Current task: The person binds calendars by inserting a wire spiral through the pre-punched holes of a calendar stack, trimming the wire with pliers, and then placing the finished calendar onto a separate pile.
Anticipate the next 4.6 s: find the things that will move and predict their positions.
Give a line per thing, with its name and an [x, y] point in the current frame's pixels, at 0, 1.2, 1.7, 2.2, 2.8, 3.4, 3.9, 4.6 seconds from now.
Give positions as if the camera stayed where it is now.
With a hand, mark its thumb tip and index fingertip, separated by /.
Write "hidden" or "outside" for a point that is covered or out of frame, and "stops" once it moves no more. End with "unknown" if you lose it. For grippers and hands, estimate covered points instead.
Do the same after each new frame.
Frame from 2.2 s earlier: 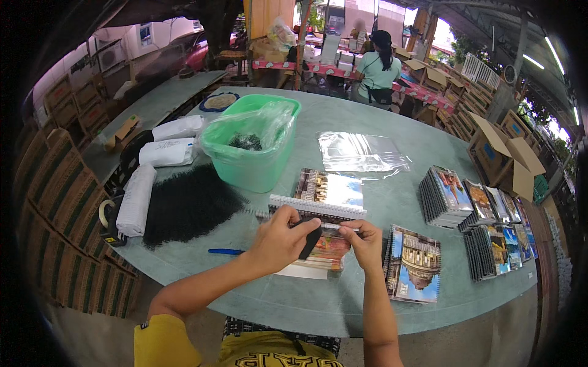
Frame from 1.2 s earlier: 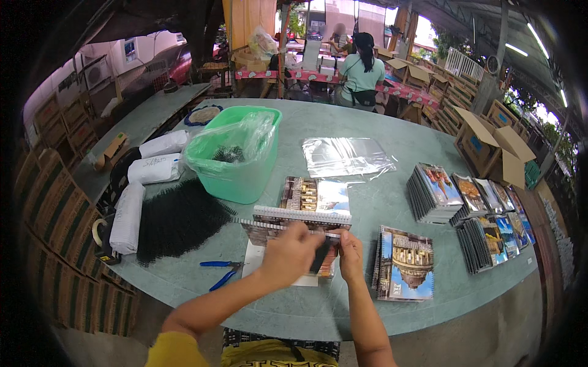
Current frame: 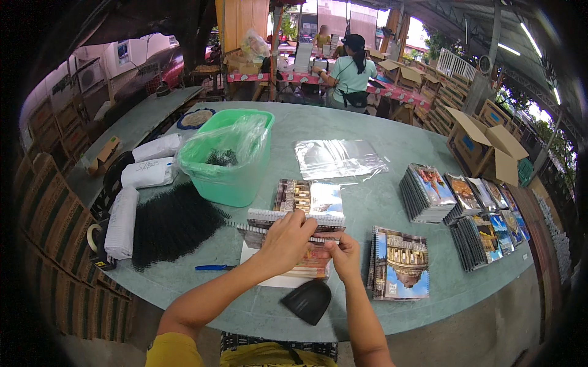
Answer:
blue-handled pliers: [219, 269] [224, 272] [225, 239] [230, 237] [226, 246] [217, 257] [212, 265] [212, 269]
desk calendar: [308, 243] [277, 240] [270, 236] [267, 239] [282, 242] [281, 235] [380, 205] [401, 265]
black wire spiral: [287, 234] [270, 230] [277, 221] [275, 225] [282, 228] [280, 224] [416, 203] [382, 263]
left hand: [316, 242]/[309, 233] [210, 286]/[215, 268] [238, 249]/[241, 246] [240, 250]/[241, 248] [231, 239]/[247, 251] [222, 271]/[218, 249] [209, 271]/[203, 254] [141, 249]/[133, 249]
right hand: [323, 244]/[320, 235] [281, 245]/[284, 229] [251, 222]/[242, 208] [251, 229]/[239, 221] [253, 226]/[259, 218] [246, 171]/[256, 143] [412, 220]/[419, 207] outside

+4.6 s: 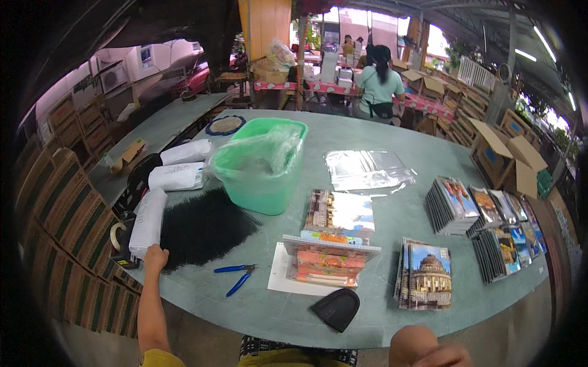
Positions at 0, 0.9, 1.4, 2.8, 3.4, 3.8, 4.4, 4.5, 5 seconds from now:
blue-handled pliers: [241, 274] [241, 274] [241, 274] [241, 274] [241, 274] [224, 274] [258, 242] [260, 242] [265, 245]
black wire spiral: hidden hidden [166, 244] [251, 238] [251, 233] [257, 226] [256, 230] [256, 229] [264, 221]
left hand: [164, 252]/[157, 252] [171, 234]/[169, 229] [170, 229]/[165, 232] [263, 242]/[263, 233] [265, 237]/[263, 233] [251, 286]/[254, 269] [256, 254]/[250, 239] [259, 253]/[253, 237] [266, 254]/[257, 245]
right hand: outside [303, 234]/[303, 225] [296, 236]/[297, 230] [282, 242]/[283, 234] [278, 238]/[282, 233] [278, 233]/[282, 223] [286, 231]/[291, 223] [285, 234]/[289, 227] [289, 231]/[295, 224]

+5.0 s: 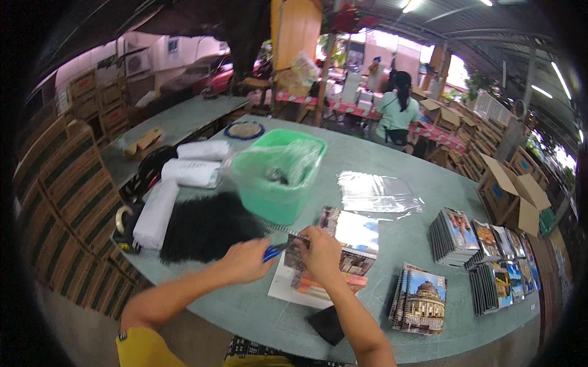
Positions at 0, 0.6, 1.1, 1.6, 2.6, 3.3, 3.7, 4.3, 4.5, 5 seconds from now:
black rubber pad: [327, 325] [331, 334] [269, 237] [282, 235] [335, 267] [336, 271] [341, 290] [331, 322] [324, 318] [324, 318]
blue-handled pliers: [274, 251] [251, 283] stops
desk calendar: [338, 258] [329, 259] [316, 262] [319, 264] [344, 266] [343, 264] [318, 254] [321, 261] [309, 257] [319, 253]
black wire spiral: [276, 228] [272, 240] [297, 249] [297, 246] [317, 244] [328, 254] [332, 245] [323, 254] [321, 252] [328, 245]
left hand: [273, 260]/[265, 250] [342, 314]/[348, 301] [270, 246]/[273, 234] [281, 239]/[282, 226] [324, 255]/[331, 243] [326, 267]/[332, 254] [338, 275]/[344, 267] [340, 304]/[348, 295] [362, 274]/[369, 263] [336, 289]/[349, 275]
right hand: [298, 242]/[305, 236] [289, 245]/[292, 234] [328, 262]/[328, 254] [335, 262]/[333, 253] [357, 266]/[356, 261] [359, 265]/[352, 262] [374, 263]/[358, 260] [353, 267]/[353, 260] [354, 271]/[353, 262] [361, 265]/[368, 250]

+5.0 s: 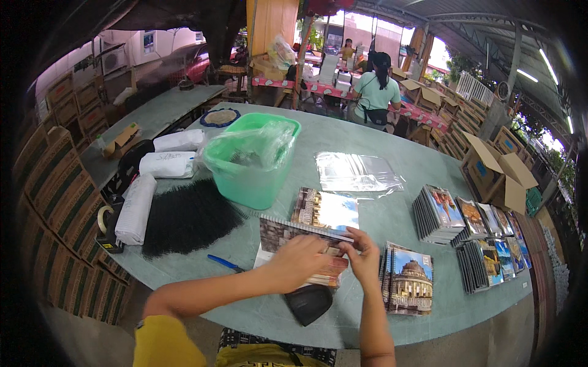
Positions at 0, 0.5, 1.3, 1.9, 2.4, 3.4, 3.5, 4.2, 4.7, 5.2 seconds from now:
blue-handled pliers: [230, 266] [233, 248] [227, 247] [235, 246] [228, 262] [234, 262] [232, 262] [230, 259] [198, 256] [198, 256]
desk calendar: [296, 236] [294, 236] [293, 241] [292, 234] [397, 211] [411, 275] stops
desk calendar: hidden hidden hidden hidden hidden hidden hidden hidden [322, 228] [312, 246]
desk calendar: [327, 211] [327, 211] [327, 211] [327, 211] [327, 211] [327, 211] [321, 208] [315, 210] [322, 205] [313, 235]
black wire spiral: [303, 227] [292, 221] [297, 230] [290, 217] [420, 196] hidden hidden hidden [423, 280] [423, 280]
left hand: [316, 272]/[328, 258] [241, 262]/[241, 253] [251, 243]/[254, 247] [251, 255]/[244, 249] [230, 273]/[223, 258] [236, 272]/[228, 255] [236, 274]/[228, 256] [239, 272]/[231, 252] [293, 234]/[290, 212] [283, 221]/[288, 217]
right hand: [340, 246]/[347, 231] [268, 220]/[263, 206] [267, 227]/[267, 214] [258, 171]/[264, 151] [421, 215]/[427, 207] [327, 232]/[318, 217] [307, 233]/[290, 218] [323, 195]/[322, 178] [351, 253]/[356, 243] [355, 229]/[352, 232]

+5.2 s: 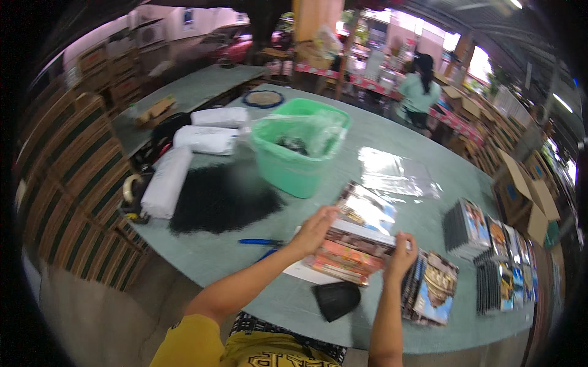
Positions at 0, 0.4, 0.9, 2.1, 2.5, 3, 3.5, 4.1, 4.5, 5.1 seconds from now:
black rubber pad: [336, 300] [336, 300] [336, 300] [336, 300] [336, 300] [336, 300] [342, 309] [315, 253] [293, 298] [288, 290]
blue-handled pliers: [266, 246] [266, 246] [266, 246] [266, 246] [266, 246] [266, 246] [266, 246] [266, 246] [266, 246] [296, 252]
desk calendar: [356, 244] [353, 247] [357, 252] [355, 248] [355, 246] [355, 248] [354, 244] [346, 239] [352, 245] [353, 247]
desk calendar: [360, 233] [358, 231] [373, 248] [369, 226] stops
black wire spiral: hidden hidden [197, 170] [282, 271] [290, 216] [291, 214] [273, 241] [296, 226] [277, 239] [287, 217]
left hand: [333, 214]/[337, 211] [191, 225]/[187, 222] [207, 176]/[206, 165] [308, 215]/[303, 235] [310, 216]/[312, 208] [312, 217]/[306, 212] [343, 306]/[353, 285] [304, 249]/[319, 238] [305, 282]/[307, 273] [278, 267]/[282, 247]
right hand: [400, 234]/[395, 236] [404, 236]/[401, 234] [338, 250]/[333, 236] [322, 235]/[323, 228] [323, 228]/[325, 219] [325, 229]/[331, 221] [333, 231]/[339, 227] [352, 236]/[352, 234] [323, 231]/[330, 223] [320, 227]/[328, 219]

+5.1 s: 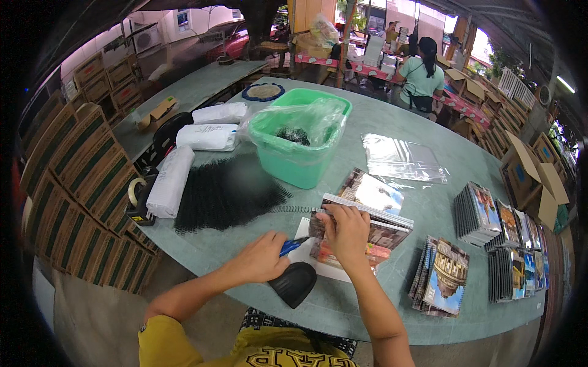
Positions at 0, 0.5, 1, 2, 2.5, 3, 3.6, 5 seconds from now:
black rubber pad: [294, 284] [294, 284] [294, 284] [317, 250] [338, 241] [344, 231] [365, 212] [392, 231]
blue-handled pliers: [291, 245] [305, 227] [273, 252] [275, 240] stops
desk calendar: [356, 236] [360, 231] [343, 241] [347, 231] [356, 224] [360, 226] [363, 238] [385, 240]
black wire spiral: [287, 209] [288, 203] [284, 213] [311, 209] [333, 205] [333, 208] [335, 227] [361, 221]
left hand: [281, 261]/[285, 239] [301, 236]/[298, 213] [288, 255]/[277, 245] [311, 239]/[321, 230] [318, 216]/[326, 205] [332, 220]/[342, 211] [344, 208]/[354, 198] [375, 220]/[386, 207]
right hand: [321, 217]/[328, 208] [325, 219]/[328, 210] [329, 216]/[336, 203] [336, 229]/[335, 212] [362, 232]/[362, 221] [365, 235]/[364, 225] [385, 239]/[384, 235] [406, 233]/[385, 229]

